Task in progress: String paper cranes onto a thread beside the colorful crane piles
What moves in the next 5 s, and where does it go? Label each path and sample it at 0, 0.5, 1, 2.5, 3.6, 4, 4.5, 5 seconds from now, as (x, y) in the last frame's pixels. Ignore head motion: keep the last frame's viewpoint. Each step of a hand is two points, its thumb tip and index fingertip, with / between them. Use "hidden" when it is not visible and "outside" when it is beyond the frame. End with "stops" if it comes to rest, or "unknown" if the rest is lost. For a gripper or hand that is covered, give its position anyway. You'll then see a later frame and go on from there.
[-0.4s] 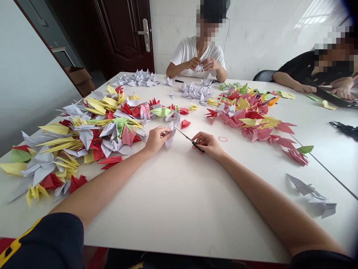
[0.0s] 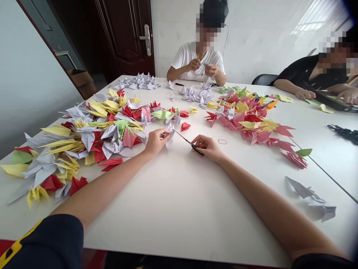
white paper crane: (169, 134) (170, 134) (169, 131) (168, 132) (167, 130) (167, 131) (167, 131) (168, 127)
left hand: (170, 135)/(171, 134) (168, 134)/(171, 134) (168, 134)/(170, 133) (170, 138)/(172, 130) (169, 136)/(170, 130) (169, 137)/(170, 131) (169, 136)/(170, 131) (170, 135)/(171, 125)

